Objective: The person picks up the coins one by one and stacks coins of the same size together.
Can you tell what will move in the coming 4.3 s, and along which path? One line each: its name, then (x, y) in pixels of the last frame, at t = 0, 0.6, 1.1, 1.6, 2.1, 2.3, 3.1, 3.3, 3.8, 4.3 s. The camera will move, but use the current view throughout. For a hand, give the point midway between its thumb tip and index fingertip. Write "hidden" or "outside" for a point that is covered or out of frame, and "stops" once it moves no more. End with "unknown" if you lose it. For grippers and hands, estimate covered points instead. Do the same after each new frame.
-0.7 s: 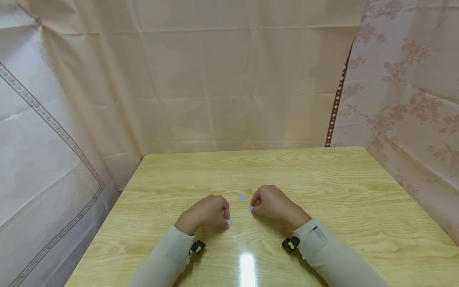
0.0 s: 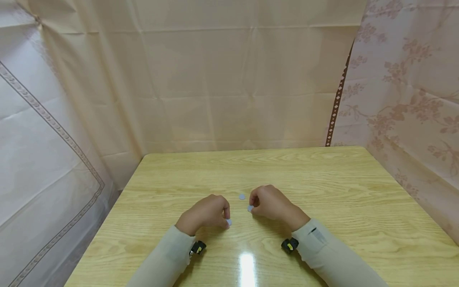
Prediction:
silver coin: (250, 208) (250, 210) (249, 209) (251, 208) (252, 208) (252, 211) (248, 213) (246, 214) (243, 219) (243, 220)
right hand: (252, 209) (252, 210) (251, 209) (252, 208) (252, 211) (252, 213) (247, 215) (245, 217) (243, 222) (242, 223)

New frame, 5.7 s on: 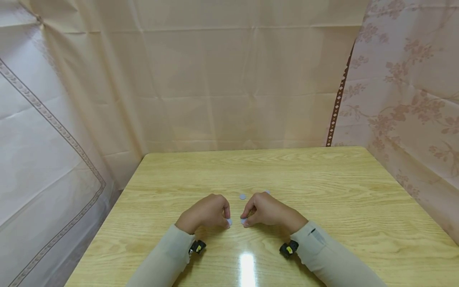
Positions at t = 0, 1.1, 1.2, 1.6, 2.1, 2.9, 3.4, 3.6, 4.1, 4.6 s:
left hand: (229, 224) (229, 224) (229, 224) (229, 224) (228, 223) (228, 223) (229, 222) (229, 217) (230, 191) (235, 167)

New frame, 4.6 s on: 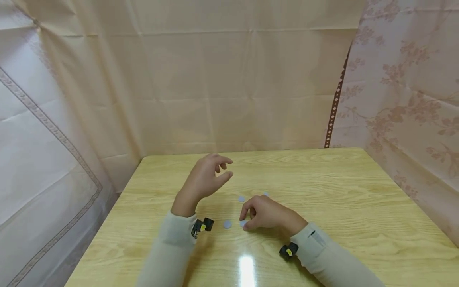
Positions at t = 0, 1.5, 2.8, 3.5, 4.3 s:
left hand: (234, 169) (243, 188) (246, 200) stops

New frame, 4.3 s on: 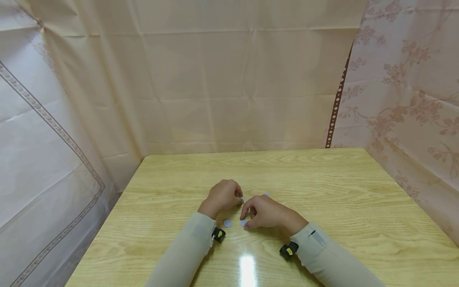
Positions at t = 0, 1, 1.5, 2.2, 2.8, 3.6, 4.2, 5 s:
silver coin: (242, 199) (243, 198) (243, 194) (241, 191) (237, 189) (232, 194) (234, 200) (237, 209)
left hand: (243, 200) (242, 199) (242, 196) (240, 194) (237, 191) (232, 195) (235, 202) (236, 211)

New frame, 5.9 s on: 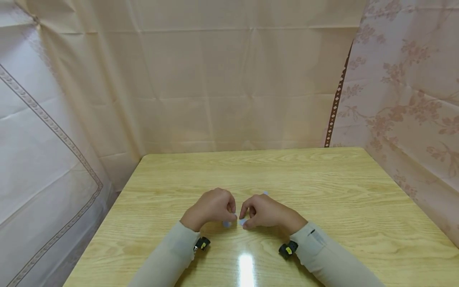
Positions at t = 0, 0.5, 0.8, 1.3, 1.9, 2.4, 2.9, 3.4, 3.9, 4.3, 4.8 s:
silver coin: (235, 214) (233, 218) (232, 218) (236, 217) (241, 219) (239, 219) (240, 220) stops
left hand: (234, 216) (232, 220) (231, 221) (236, 220) (241, 221) (236, 220) (237, 221) (237, 221) (240, 222) stops

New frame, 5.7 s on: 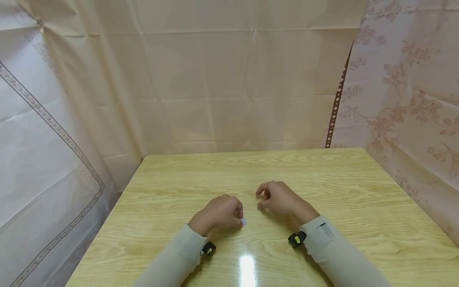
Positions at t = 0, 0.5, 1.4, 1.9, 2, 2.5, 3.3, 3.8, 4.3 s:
right hand: (258, 201) (263, 198) (269, 196) (275, 204) (275, 205) (276, 208) (275, 208) (269, 204) (270, 206)

